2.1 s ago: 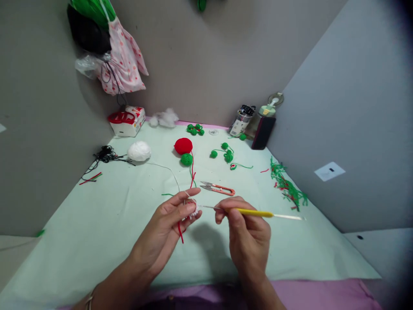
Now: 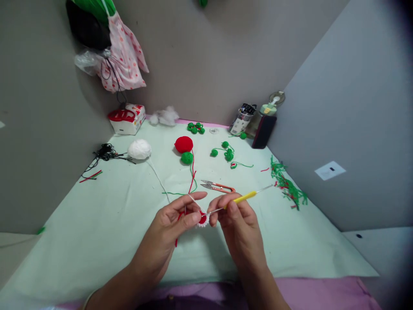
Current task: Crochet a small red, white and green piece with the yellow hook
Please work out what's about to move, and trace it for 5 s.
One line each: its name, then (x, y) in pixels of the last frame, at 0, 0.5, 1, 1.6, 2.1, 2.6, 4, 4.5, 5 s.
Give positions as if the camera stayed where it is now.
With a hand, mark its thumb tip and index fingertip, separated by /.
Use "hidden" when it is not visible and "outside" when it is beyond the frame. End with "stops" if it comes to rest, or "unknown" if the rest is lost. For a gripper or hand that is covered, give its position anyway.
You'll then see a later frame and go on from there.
yellow crochet hook: (244, 198) (258, 233) (252, 250) (245, 221) (244, 217) (247, 205) (245, 224) (241, 247) (240, 219)
small red and white crochet piece: (203, 220) (201, 218) (201, 217) (204, 215) (202, 218) (202, 221) (195, 210) (196, 218) (204, 218)
left hand: (203, 208)/(205, 192) (202, 209)/(201, 191) (201, 211)/(200, 195) (208, 210)/(204, 189) (205, 208)/(204, 191) (204, 212)/(205, 194) (195, 206)/(196, 200) (200, 205)/(203, 190) (209, 215)/(207, 191)
right hand: (230, 200)/(219, 208) (228, 224)/(213, 223) (215, 230)/(201, 223) (218, 213)/(209, 212) (220, 210)/(212, 212) (230, 204)/(218, 209) (214, 217)/(205, 219) (213, 225)/(202, 218) (214, 212)/(205, 212)

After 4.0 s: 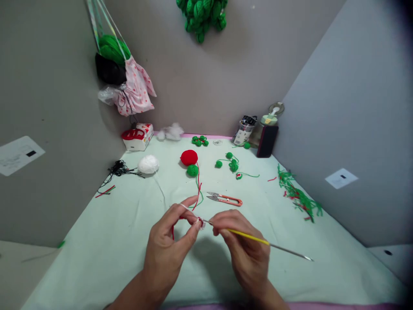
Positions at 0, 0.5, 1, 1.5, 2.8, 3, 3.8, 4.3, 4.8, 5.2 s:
yellow crochet hook: (248, 237) (246, 260) (244, 231) (247, 215) hidden hidden (269, 165) (262, 166) (235, 162) (214, 171)
small red and white crochet piece: (201, 223) (202, 230) (209, 231) (204, 233) hidden hidden (268, 186) (261, 186) (230, 177) (207, 189)
white yarn ball: (148, 165) (148, 165) (148, 165) (148, 165) hidden hidden (157, 136) (172, 132) stops
green working yarn strand: (200, 201) (200, 201) (200, 201) (200, 201) (200, 201) (200, 201) (200, 201) (183, 144) (198, 128) (195, 120)
left hand: (201, 219)/(202, 212) (205, 217)/(207, 203) (214, 228)/(212, 204) (217, 235)/(214, 201) (118, 166)/(116, 163) (147, 185)/(148, 182) (172, 155)/(170, 151) (173, 157)/(173, 163) (193, 144)/(191, 148) (191, 139)/(192, 141)
right hand: (219, 230)/(210, 232) (219, 238)/(207, 230) (218, 224)/(209, 225) (234, 216)/(225, 221) unknown

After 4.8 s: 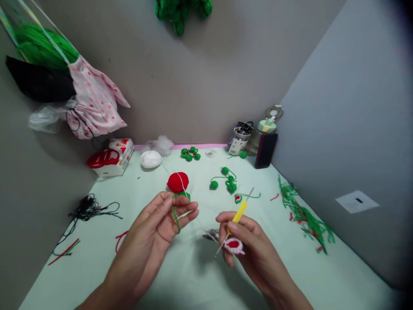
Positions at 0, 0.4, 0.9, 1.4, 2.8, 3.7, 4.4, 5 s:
yellow crochet hook: (238, 215) (210, 226) (202, 225) (226, 211) (239, 270) (267, 219) (260, 222) (259, 212)
small red and white crochet piece: (234, 245) (201, 266) (196, 261) (221, 240) (212, 231) (213, 226) (218, 231) (219, 226)
green working yarn strand: (174, 212) (170, 204) (182, 212) (200, 214) (210, 208) (209, 209) (212, 213) (213, 213)
left hand: (176, 195)/(175, 199) (174, 185)/(174, 189) (180, 188)/(180, 191) (191, 200)/(188, 201) (217, 216)/(216, 199) (217, 213)/(219, 202) (222, 221)/(220, 205) (220, 217)/(222, 207)
right hand: (226, 220)/(216, 222) (192, 239)/(191, 251) (187, 235)/(188, 247) (212, 218)/(210, 225) (226, 234)/(212, 224) (247, 215)/(239, 217) (239, 216)/(230, 220) (242, 209)/(234, 217)

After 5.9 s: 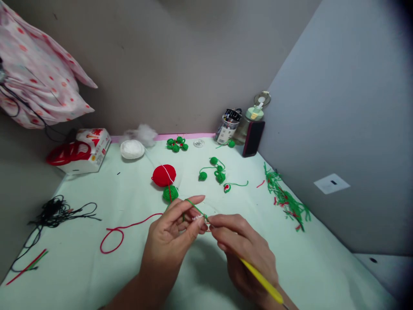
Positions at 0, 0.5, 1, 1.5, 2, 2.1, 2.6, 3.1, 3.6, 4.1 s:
yellow crochet hook: (259, 278) (252, 291) (247, 266) (244, 208) (240, 208) (244, 208) (259, 245) (256, 261) (261, 242) (252, 234)
small red and white crochet piece: (205, 221) (206, 226) (208, 227) (215, 223) (223, 238) (223, 239) (207, 226) (207, 223) (203, 224) (207, 226)
green working yarn strand: (196, 208) (198, 207) (200, 208) (202, 202) (203, 208) (205, 212) (197, 205) (199, 206) (196, 204) (199, 206)
left hand: (204, 215)/(204, 197) (208, 215)/(205, 193) (215, 220)/(208, 194) (209, 216)/(208, 196) (209, 221)/(214, 200) (208, 221)/(218, 205) (199, 212)/(205, 197) (210, 224)/(213, 203) (208, 216)/(206, 192) (215, 221)/(211, 196)
right hand: (219, 236)/(205, 236) (213, 235)/(204, 231) (216, 228)/(206, 228) (226, 210)/(220, 214) (229, 216)/(223, 225) (231, 217)/(224, 226) (223, 228)/(210, 230) (221, 229)/(206, 227) (228, 227)/(217, 223) (220, 219)/(212, 221)

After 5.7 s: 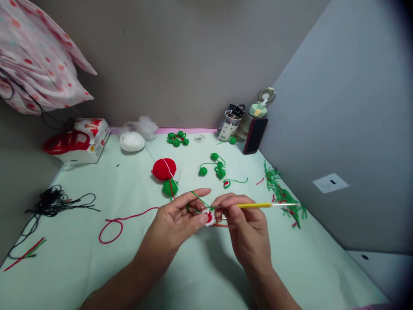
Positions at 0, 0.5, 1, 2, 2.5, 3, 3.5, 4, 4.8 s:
yellow crochet hook: (253, 206) (261, 213) (268, 231) (261, 214) (251, 277) (249, 276) (254, 213) (235, 263) (244, 206)
green working yarn strand: (200, 199) (200, 202) (198, 203) (200, 204) (201, 202) (210, 210) (202, 205) (203, 203) (198, 202)
left hand: (211, 211)/(209, 192) (207, 210)/(210, 195) (206, 211)/(208, 200) (202, 214)/(213, 197) (211, 218)/(211, 195) (218, 218)/(220, 200) (210, 216)/(213, 197) (212, 211)/(210, 192) (210, 213)/(209, 193)
right hand: (230, 204)/(222, 207) (235, 210)/(223, 215) (230, 223)/(218, 222) (234, 216)/(223, 220) (216, 228)/(207, 224) (218, 227)/(207, 223) (231, 211)/(221, 214) (212, 223)/(202, 218) (225, 207)/(216, 209)

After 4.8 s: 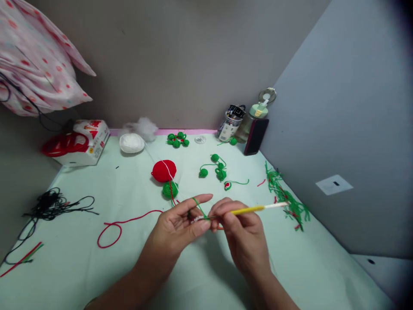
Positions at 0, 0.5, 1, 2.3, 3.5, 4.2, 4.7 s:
yellow crochet hook: (247, 210) (253, 218) (261, 214) (253, 233) (253, 214) (256, 207) (269, 260)
left hand: (211, 217)/(210, 196) (215, 219)/(216, 203) (210, 208)/(210, 201) (212, 215)/(212, 206) (209, 215)/(201, 189) (207, 210)/(204, 194) (208, 212)/(204, 196)
right hand: (227, 211)/(217, 213) (226, 210)/(220, 209) (234, 207)/(227, 206) (220, 219)/(213, 215) (227, 211)/(221, 213) (236, 208)/(226, 214) (225, 230)/(211, 230)

